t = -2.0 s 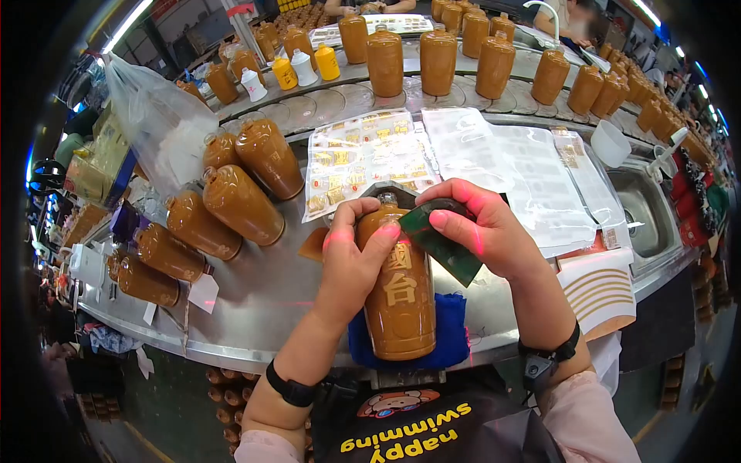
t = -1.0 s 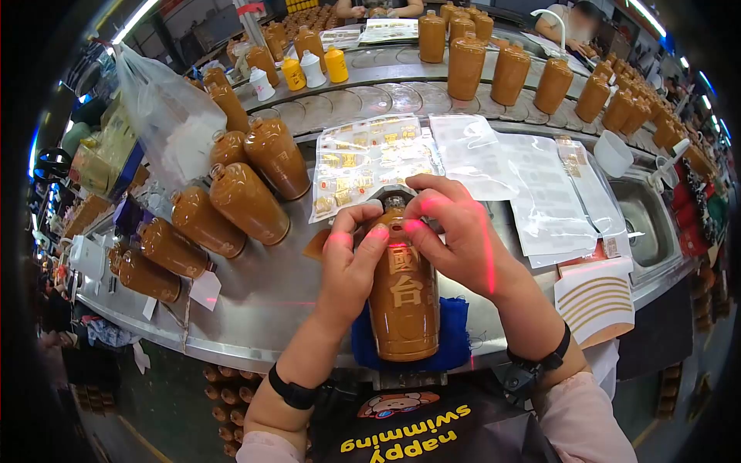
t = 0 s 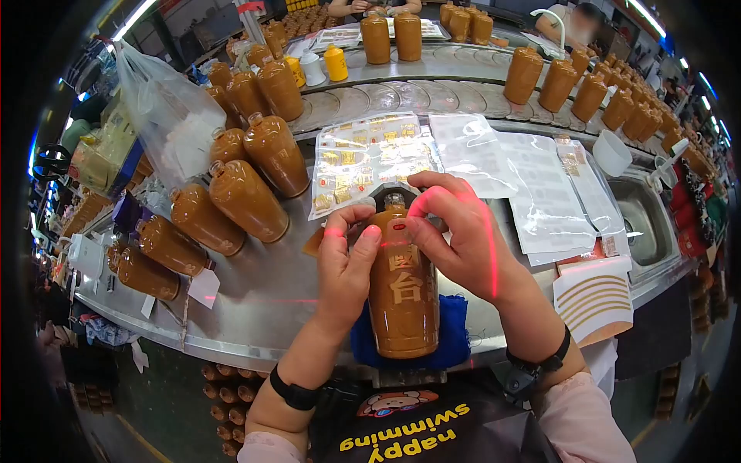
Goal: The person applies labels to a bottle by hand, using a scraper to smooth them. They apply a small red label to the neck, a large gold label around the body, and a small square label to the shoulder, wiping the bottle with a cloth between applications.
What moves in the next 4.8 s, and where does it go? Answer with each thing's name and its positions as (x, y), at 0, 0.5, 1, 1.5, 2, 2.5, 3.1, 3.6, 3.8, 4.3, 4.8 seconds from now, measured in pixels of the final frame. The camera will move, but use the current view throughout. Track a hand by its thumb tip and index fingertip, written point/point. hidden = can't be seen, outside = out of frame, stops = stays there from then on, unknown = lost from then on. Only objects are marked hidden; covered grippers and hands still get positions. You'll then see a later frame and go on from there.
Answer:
brown ceramic bottle: (403, 284) (395, 282) (385, 279) (380, 275) (378, 283) (373, 296) (359, 317) (363, 280) (370, 282) (377, 273) (379, 273)
green scraper card: hidden hidden hidden hidden hidden hidden hidden hidden hidden (441, 234) (429, 220)
gold character label with red emblem: (403, 270) (396, 267) (386, 266) (382, 263) (387, 259) (376, 271) (373, 268) (369, 265) (373, 266) (379, 260) (381, 260)
left hand: (373, 230)/(372, 209) (365, 236)/(364, 213) (376, 231)/(366, 209) (362, 217)/(367, 206) (367, 222)/(371, 203) (364, 224)/(359, 223) (363, 235)/(357, 227) (341, 230)/(343, 229) (344, 222)/(346, 220) (351, 222)/(353, 210) (353, 223)/(354, 214)
right hand: (412, 224)/(418, 215) (409, 219)/(413, 209) (401, 266)/(389, 231) (412, 240)/(404, 212) (398, 212)/(396, 203) (412, 190)/(416, 193) (423, 209)/(423, 208) (388, 231)/(380, 185) (390, 225)/(373, 183) (428, 210)/(418, 201) (413, 198)/(404, 191)

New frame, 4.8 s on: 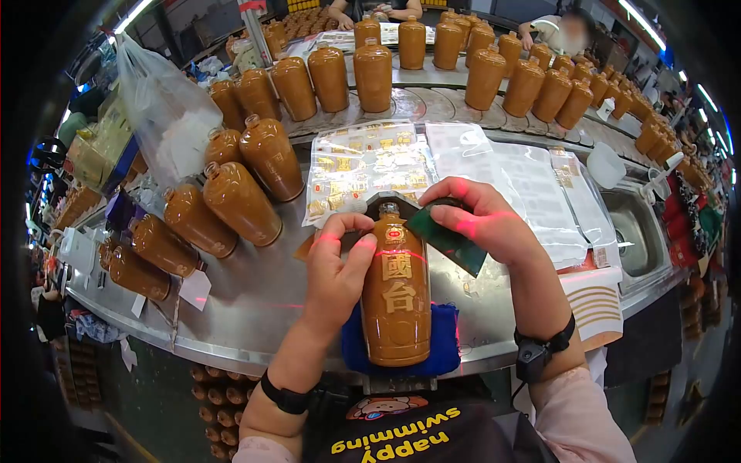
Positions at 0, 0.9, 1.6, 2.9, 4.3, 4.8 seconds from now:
green scraper card: (449, 238) (462, 259) (454, 260) (458, 275) (444, 221) hidden
left hand: (368, 239)/(369, 229) (366, 249)/(366, 230) (367, 251)/(366, 232) (367, 260)/(364, 239) (383, 241)/(389, 237) (368, 236)/(370, 223)
right hand: (434, 215)/(423, 207) (443, 239)/(432, 229) (440, 236)/(428, 229) (444, 250)/(437, 243) (441, 211)/(429, 190) (405, 231)/(408, 221)

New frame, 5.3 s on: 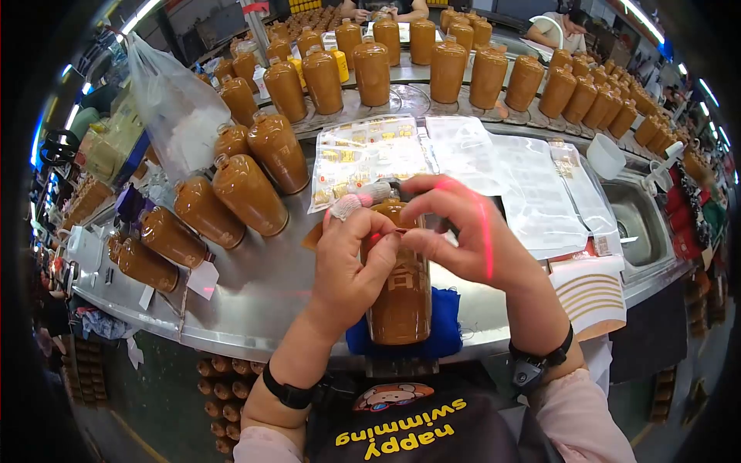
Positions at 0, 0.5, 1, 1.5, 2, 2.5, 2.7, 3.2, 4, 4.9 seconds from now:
brown ceramic bottle: (397, 275) (424, 297) (396, 271) stops
gold character label with red emblem: (399, 264) (438, 294) (484, 170) (530, 161) (515, 166) (403, 264) (403, 263) (399, 258) stops
left hand: (391, 240)/(386, 239) (417, 280)/(414, 268) (372, 291)/(357, 243) (364, 293)/(350, 246) (367, 289)/(360, 248) (385, 277)/(357, 228) (399, 274)/(362, 224) (396, 267)/(362, 221) (392, 267)/(360, 220) (387, 254)/(361, 216)
right hand: (413, 236)/(415, 221) (458, 275)/(467, 267) (480, 142)/(488, 140) (542, 155)/(546, 157) (523, 155)/(530, 152) (411, 226)/(424, 221) (404, 222)/(412, 218) (402, 216)/(409, 212) (399, 213)/(405, 208) (410, 273)/(426, 216)

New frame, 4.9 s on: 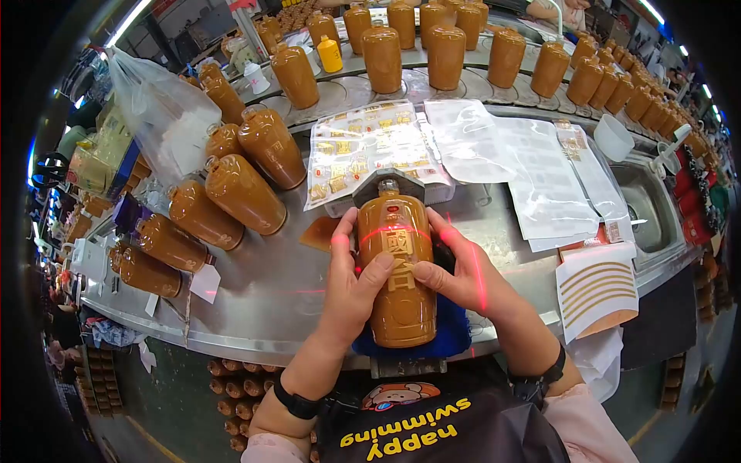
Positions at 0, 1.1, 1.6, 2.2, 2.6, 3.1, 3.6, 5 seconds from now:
green scraper card: hidden hidden hidden hidden (442, 261) (437, 223) (458, 221) (414, 230)
left hand: (386, 254)/(358, 212) (397, 231)/(371, 196) (401, 237)/(366, 196) (388, 213)/(371, 187) (379, 228)/(379, 199) (356, 214)/(361, 192) (391, 220)/(402, 196) (378, 273)/(368, 220)

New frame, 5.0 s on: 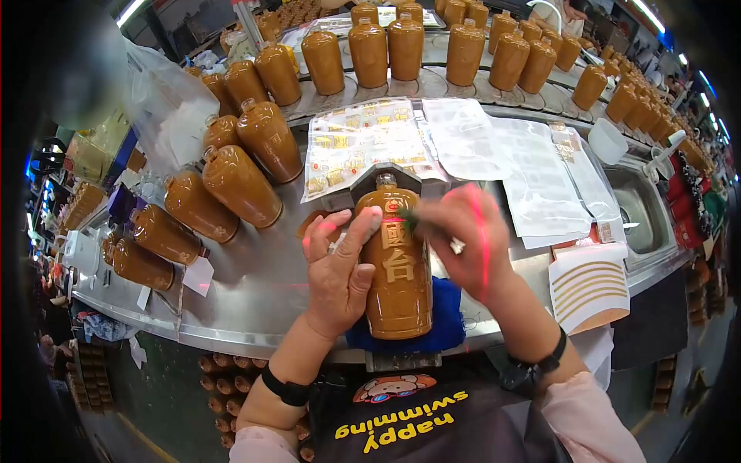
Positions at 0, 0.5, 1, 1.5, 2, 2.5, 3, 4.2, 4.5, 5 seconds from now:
green scraper card: (415, 222) (439, 258) (488, 242) (523, 229) (548, 219) hidden hidden (619, 350) (625, 351) (633, 354)
gold character label with red emblem: (396, 249) (397, 245) (390, 245) (378, 247) (380, 244) (380, 245) (382, 249) (398, 239) stops
white cover sheet: (540, 177) (540, 177) (540, 177) (541, 181) (538, 181) (566, 156) (543, 124) (662, 315) (640, 352) (642, 350)
small square label: hidden hidden hidden hidden hidden hidden hidden (622, 272) (633, 302) (616, 306)
left hand: (379, 264)/(369, 212) (395, 321)/(392, 260) (365, 281)/(347, 222) (349, 277)/(334, 230) (351, 276)/(337, 230) (352, 278)/(336, 232) (352, 278)/(340, 234) (597, 322)/(602, 303) (625, 306)/(622, 308) (613, 309)/(611, 313)
right hand: (419, 233)/(424, 210) (440, 242)/(443, 236) (563, 201)/(561, 198) (531, 239)/(537, 225) (537, 231)/(539, 226) (596, 143)/(599, 139) (569, 146)/(568, 139) (639, 320)/(638, 305) (639, 340)/(638, 325) (630, 348)/(635, 341)

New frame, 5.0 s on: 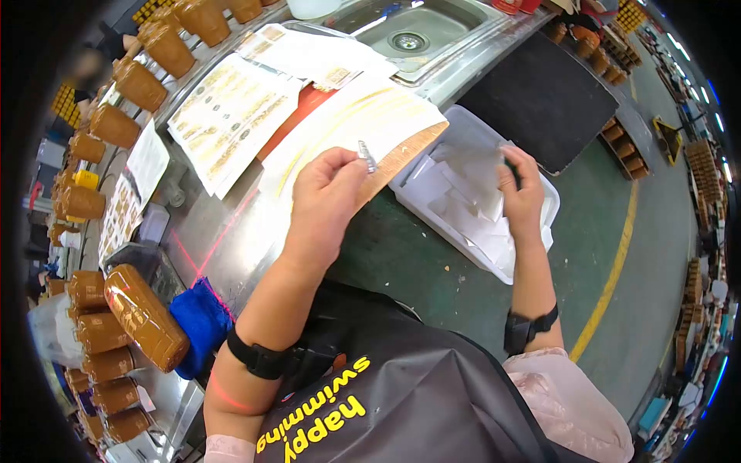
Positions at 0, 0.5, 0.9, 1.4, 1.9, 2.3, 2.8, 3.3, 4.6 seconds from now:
small square label: (366, 156) (325, 149) (307, 49) (251, 47) hidden hidden hidden (113, 170) (165, 297)
left hand: (362, 166)/(368, 170) (315, 173)/(328, 150) (189, 232)/(193, 187) (129, 364)/(124, 348) (157, 343)/(151, 335) (162, 347)/(159, 339) (158, 350)/(158, 342) (142, 361)/(137, 347) (141, 358)/(146, 356)
right hand: (498, 169)/(502, 154) (329, 157)/(333, 140) (302, 39)/(314, 33) (264, 45)/(259, 41) (260, 46)/(255, 38) (239, 50)/(239, 40) (226, 55)/(230, 44) (107, 131)/(97, 128) (163, 286)/(171, 283)

